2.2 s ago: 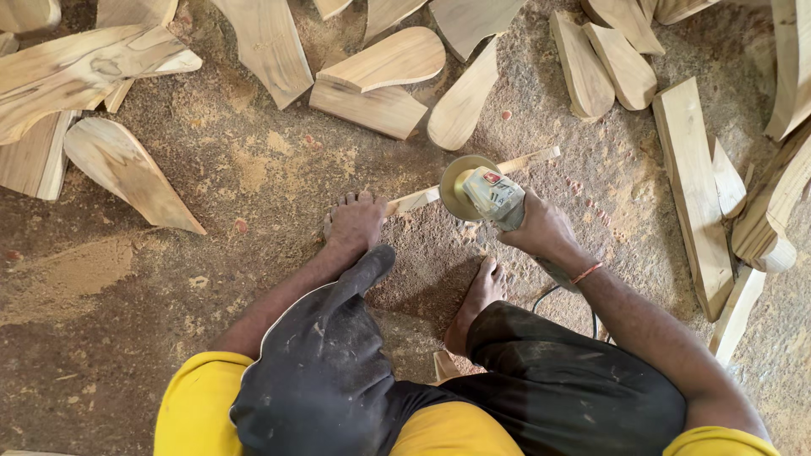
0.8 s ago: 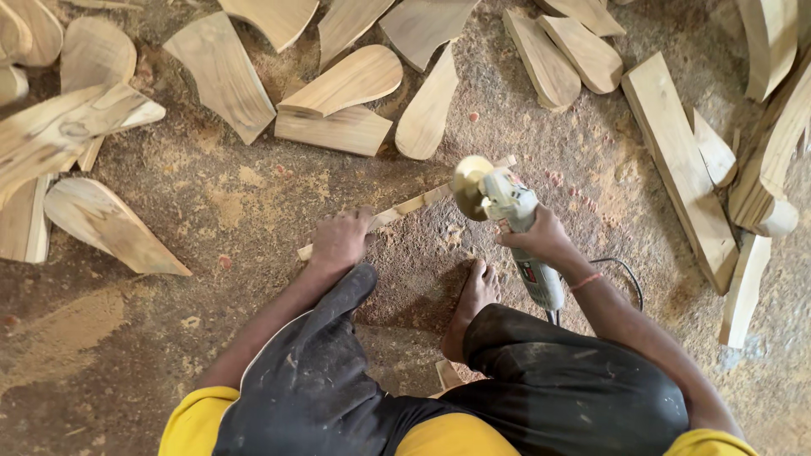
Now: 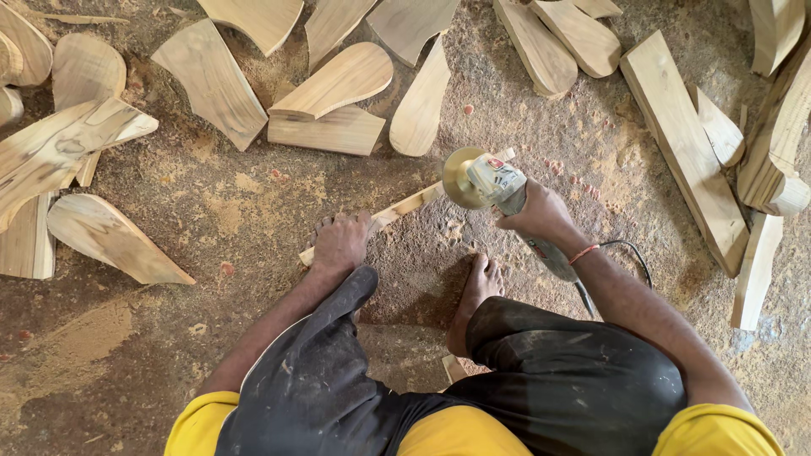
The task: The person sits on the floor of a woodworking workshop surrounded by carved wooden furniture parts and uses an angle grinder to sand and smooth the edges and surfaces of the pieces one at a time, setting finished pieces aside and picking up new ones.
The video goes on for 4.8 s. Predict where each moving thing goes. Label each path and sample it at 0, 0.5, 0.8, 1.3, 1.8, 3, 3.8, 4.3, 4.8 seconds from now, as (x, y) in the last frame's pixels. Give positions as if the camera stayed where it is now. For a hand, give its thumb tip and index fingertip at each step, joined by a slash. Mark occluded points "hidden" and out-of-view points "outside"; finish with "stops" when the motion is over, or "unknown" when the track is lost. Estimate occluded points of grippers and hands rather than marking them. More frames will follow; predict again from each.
angle grinder: (507, 196) (516, 173) (544, 164) (499, 201) (507, 179) (496, 197) (494, 192) (498, 179) (510, 174)
long curved wooden plank: (405, 206) (408, 201) (407, 201) (402, 205) (401, 203) (393, 205) (398, 204) (395, 202) (387, 203)
left hand: (374, 228)/(356, 229) (359, 223)/(353, 225) (363, 226)/(353, 225) (367, 224)/(352, 224) (361, 227)/(349, 228) (355, 227)/(345, 223) (358, 222)/(349, 220) (358, 225)/(345, 220) (352, 228)/(340, 221)
right hand: (499, 226)/(521, 196) (524, 211)/(543, 179) (541, 205)/(567, 177) (494, 228)/(513, 198) (515, 215)/(530, 189) (488, 228)/(505, 197) (491, 223)/(506, 195) (506, 217)/(518, 184) (521, 208)/(534, 176)

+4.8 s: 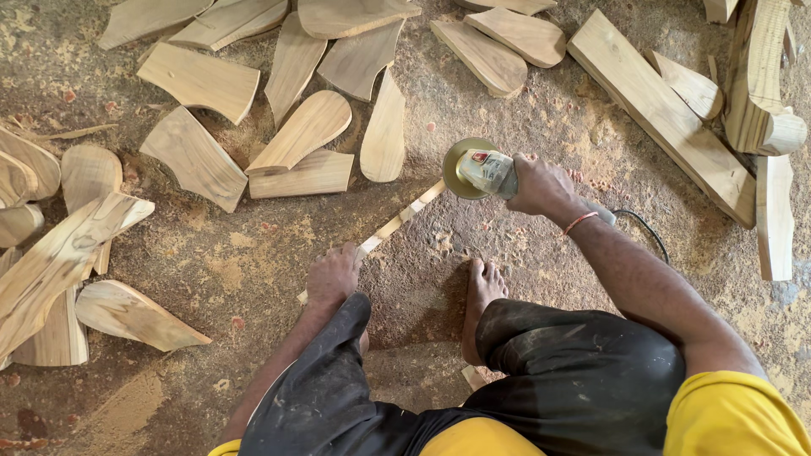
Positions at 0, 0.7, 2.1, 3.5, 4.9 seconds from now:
angle grinder: (497, 175) (554, 175) (516, 192) (596, 143) (467, 233)
long curved wooden plank: (387, 229) (387, 228) (375, 229) (289, 234) (306, 227)
left hand: (358, 261)/(346, 256) (355, 264)/(341, 258) (342, 268)/(325, 262) (343, 237)/(318, 174) (380, 220)/(362, 164)
right hand: (515, 205)/(520, 171) (530, 194)/(549, 175) (511, 218)/(521, 186) (583, 161)/(578, 131) (453, 231)/(452, 214)

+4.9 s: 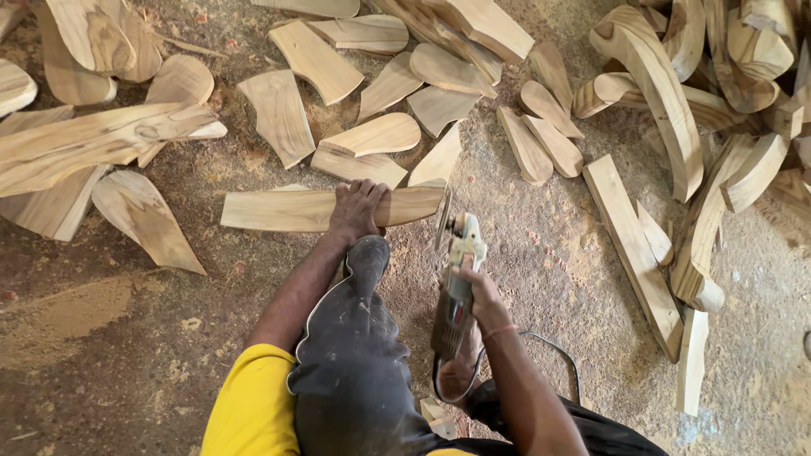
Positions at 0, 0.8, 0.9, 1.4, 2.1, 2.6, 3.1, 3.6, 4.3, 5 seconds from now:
angle grinder: (459, 276) (525, 263) (527, 256) (502, 239) (522, 257) (522, 248) (519, 245) (527, 266) (432, 276) (470, 264)
long curved wooden plank: (329, 209) (333, 222) (310, 254) outside outside outside outside hidden hidden hidden
teardrop-shaped wooden piece: (143, 218) (143, 218) (143, 218) (143, 218) (168, 225) (281, 226) (275, 244) (398, 232) (404, 231) (395, 236)
left hand: (383, 237)/(390, 183) (395, 212)/(386, 162) (384, 220)/(356, 190) (205, 390)/(146, 390) (240, 223)/(197, 217) (273, 199)/(270, 167) (278, 219)/(266, 213) (377, 255)/(375, 238) (368, 264)/(375, 248) (369, 270)/(369, 253)
right hand: (449, 268)/(449, 257) (529, 246)/(512, 238) (534, 239)/(518, 229) (503, 224)/(493, 215) (515, 246)/(509, 239) (514, 239)/(502, 236) (511, 252)/(516, 228) (511, 286)/(526, 263) (434, 306)/(439, 272) (460, 286)/(470, 270)

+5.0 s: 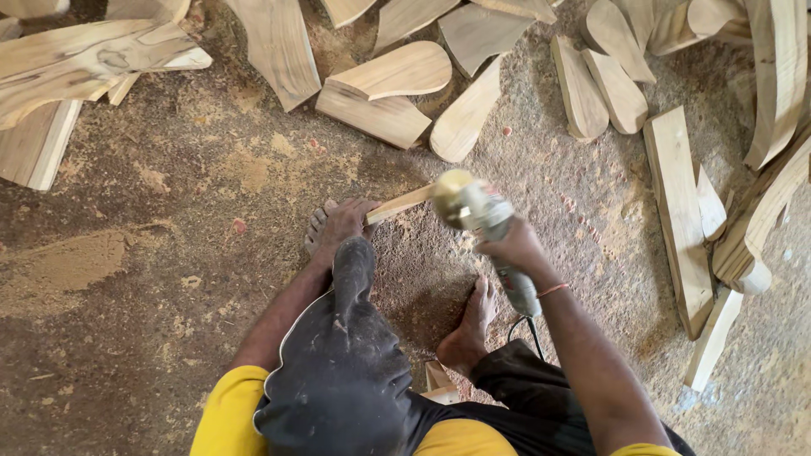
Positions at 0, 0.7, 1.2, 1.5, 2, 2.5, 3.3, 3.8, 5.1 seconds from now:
angle grinder: (489, 225) (501, 214) (484, 223) (448, 223) (507, 201) (549, 229) (538, 231) (499, 229) (452, 192)
teardrop-shaped wooden piece: (408, 200) (409, 199) (406, 201) (420, 196) (411, 198) (405, 191) (402, 160) (370, 178) (370, 189)
left hand: (380, 223)/(382, 205) (382, 225)/(385, 205) (381, 221)/(386, 205) (380, 221)/(386, 202) (385, 224)/(390, 202) (388, 207)/(381, 189) (390, 162)/(385, 154) (351, 182)/(346, 181) (365, 189)/(352, 190)
right hand: (476, 249)/(489, 232) (486, 242)/(499, 220) (472, 251)/(486, 224) (449, 258)/(464, 226) (492, 230)/(511, 204) (525, 233)/(548, 219) (515, 245)/(536, 226) (479, 246)/(498, 221) (437, 222)/(444, 193)

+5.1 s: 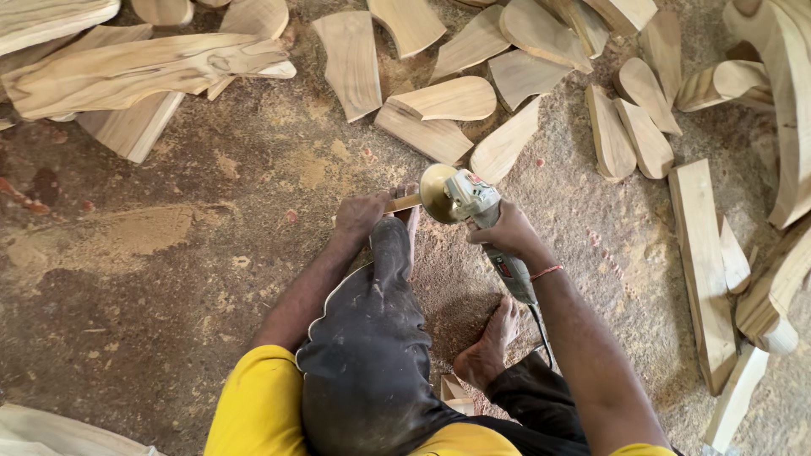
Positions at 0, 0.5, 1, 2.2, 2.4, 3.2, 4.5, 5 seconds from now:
angle grinder: (482, 213) (525, 213) (607, 276) (533, 260) (546, 252) (514, 259) (592, 277) (577, 273)
teardrop-shaped wooden piece: (403, 203) (411, 196) (380, 182) (459, 225) (465, 223) (455, 224) (448, 170) (459, 190)
left hand: (399, 203)/(386, 203) (389, 201)/(384, 195) (355, 199)/(351, 188) (439, 225)/(448, 217) (441, 228)/(450, 215) (440, 228)/(449, 215) (466, 271)/(471, 262) (444, 181)/(457, 151)
right hand: (464, 238)/(473, 213) (506, 240)/(523, 222) (579, 300)/(608, 279) (507, 279)/(530, 252) (521, 274)/(545, 252) (494, 279)/(517, 247) (566, 286)/(593, 276) (551, 281)/(577, 263)

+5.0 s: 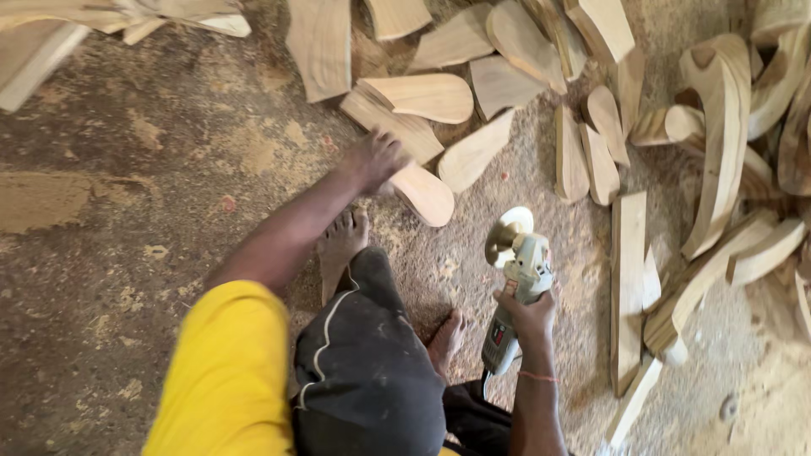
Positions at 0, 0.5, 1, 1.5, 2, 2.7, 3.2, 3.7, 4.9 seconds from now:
angle grinder: (521, 285) (500, 281) (463, 249) (482, 256) (468, 259) (475, 269) (474, 273) (444, 255) (460, 295)
teardrop-shaped wooden piece: (418, 190) (403, 213) (387, 214) (383, 211) (375, 210) (381, 210) (380, 211) (377, 211) (367, 178)
left hand: (405, 180)/(421, 149) (363, 229)/(365, 219) (360, 224)/(350, 213) (353, 221)/(346, 211) (349, 222)/(347, 210) (352, 225)/(358, 209) (352, 226)/(355, 207) (351, 225)/(354, 205) (354, 183)/(358, 167)
right hand: (497, 291)/(521, 275) (478, 293)/(500, 276) (454, 277)/(479, 248) (458, 269)/(477, 247) (453, 283)/(475, 257) (452, 277)/(460, 261) (453, 273)/(457, 260) (440, 289)/(453, 260) (458, 282)/(453, 268)

